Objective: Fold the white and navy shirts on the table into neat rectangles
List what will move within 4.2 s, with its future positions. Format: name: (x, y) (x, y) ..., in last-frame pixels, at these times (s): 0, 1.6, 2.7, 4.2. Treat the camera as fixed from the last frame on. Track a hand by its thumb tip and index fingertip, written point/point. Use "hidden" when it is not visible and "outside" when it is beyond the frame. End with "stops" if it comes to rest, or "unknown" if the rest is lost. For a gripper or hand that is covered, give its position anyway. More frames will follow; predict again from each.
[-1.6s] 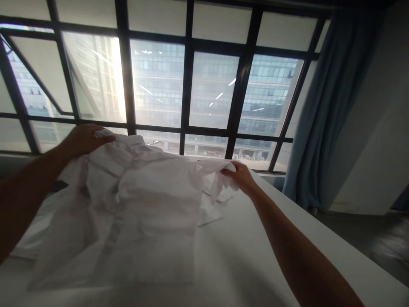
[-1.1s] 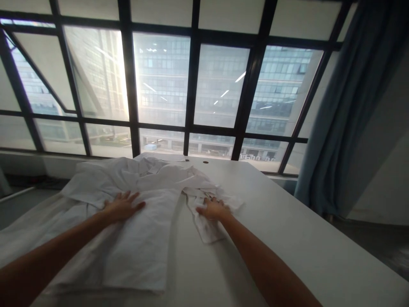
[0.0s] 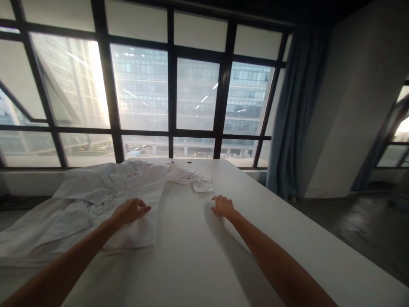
white button-up shirt: (134, 200) (180, 247) (125, 192) (124, 200)
left hand: (147, 209)/(144, 208) (159, 237)/(159, 226) unknown
right hand: (213, 208)/(213, 198) (215, 226)/(209, 222) (166, 163)/(172, 153) (203, 234)/(203, 232)

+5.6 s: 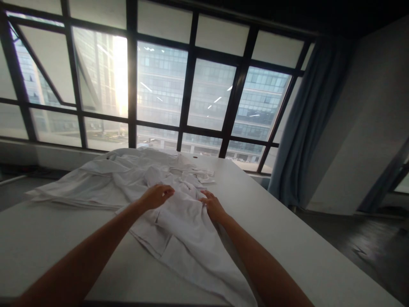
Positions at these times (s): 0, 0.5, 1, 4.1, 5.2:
white button-up shirt: (179, 220) (183, 221) (184, 223) (185, 210) (186, 212)
left hand: (173, 194)/(174, 195) (153, 188)/(149, 192) (145, 190)/(141, 190) unknown
right hand: (205, 206)/(197, 201) (221, 206)/(217, 205) (233, 198)/(238, 198) (192, 179)/(197, 185) (199, 176)/(202, 181)

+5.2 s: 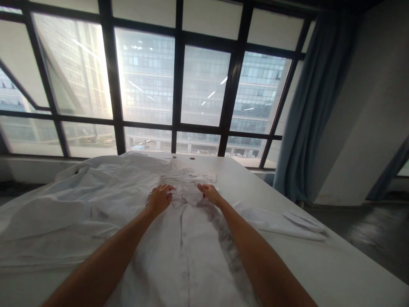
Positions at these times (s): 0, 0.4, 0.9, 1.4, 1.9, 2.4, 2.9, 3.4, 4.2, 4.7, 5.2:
white button-up shirt: (183, 246) (183, 246) (183, 247) (184, 247) (184, 247) (184, 245) (183, 244) (183, 245) (185, 221) (186, 223) (188, 231)
left hand: (169, 194)/(174, 190) (169, 190)/(172, 189) (169, 187)/(170, 186) (169, 185)/(168, 190) (172, 192)/(170, 189) (167, 185)/(168, 187) (168, 186)/(166, 189) (170, 190)/(168, 192) (167, 173)/(172, 166) (180, 182)/(181, 175) (171, 196)/(169, 189)
right hand: (197, 188)/(202, 194) (199, 186)/(204, 196) (196, 191)/(197, 192) (196, 199)/(196, 191) (204, 188)/(207, 193) (198, 187)/(202, 191) (200, 188)/(205, 193) (204, 189)/(207, 192) (196, 170)/(200, 166) (195, 182)/(197, 178) (231, 193)/(235, 194)

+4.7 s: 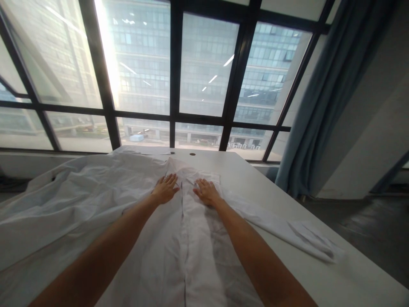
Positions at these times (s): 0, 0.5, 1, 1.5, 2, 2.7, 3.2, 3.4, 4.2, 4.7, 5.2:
white button-up shirt: (185, 237) (187, 248) (186, 241) (185, 235) (187, 237) stops
left hand: (178, 188)/(179, 179) (167, 207)/(165, 197) (178, 202)/(180, 201) (179, 194)/(180, 197) (179, 196)/(181, 197) (184, 194)/(183, 197) stops
right hand: (196, 188)/(197, 181) (238, 202)/(242, 200) (185, 194)/(189, 195) (184, 192)/(187, 194) (188, 193)/(187, 193) (191, 192)/(188, 196) (188, 191)/(188, 195) (187, 192)/(188, 194) stops

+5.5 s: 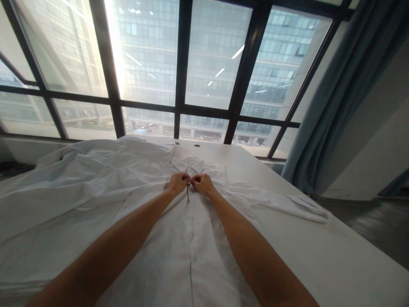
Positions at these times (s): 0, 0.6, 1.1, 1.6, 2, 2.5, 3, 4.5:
left hand: (189, 179)/(191, 180) (188, 179)/(191, 181) (187, 179)/(191, 179) (187, 178)/(189, 175) (188, 178)/(189, 176) (187, 178)/(189, 178) (189, 179)/(190, 178) (185, 179)/(183, 170)
right hand: (192, 181)/(191, 183) (194, 182)/(192, 182) (193, 181)/(191, 182) (192, 180)/(191, 182) (192, 180)/(191, 182) (192, 180)/(192, 183) (192, 180)/(192, 183) (249, 187)/(249, 187)

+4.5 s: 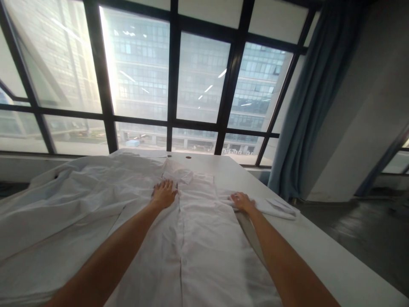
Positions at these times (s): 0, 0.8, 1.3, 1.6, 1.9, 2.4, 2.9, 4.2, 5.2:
white button-up shirt: (189, 232) (182, 254) (184, 247) (184, 244) (186, 246) (186, 247) stops
left hand: (177, 190)/(175, 182) (181, 245)/(180, 238) (179, 228)/(180, 231) (180, 231)/(182, 234) (182, 237)/(183, 235) (185, 225)/(185, 235) (182, 223)/(184, 231) (185, 223)/(185, 233) (183, 228)/(182, 230)
right hand: (234, 194)/(235, 194) (184, 240)/(189, 236) (186, 236)/(187, 232) (186, 237)/(189, 231) (191, 228)/(190, 230) (189, 228)/(188, 233) (186, 228)/(187, 233) (188, 229)/(187, 232) (190, 227)/(190, 235)

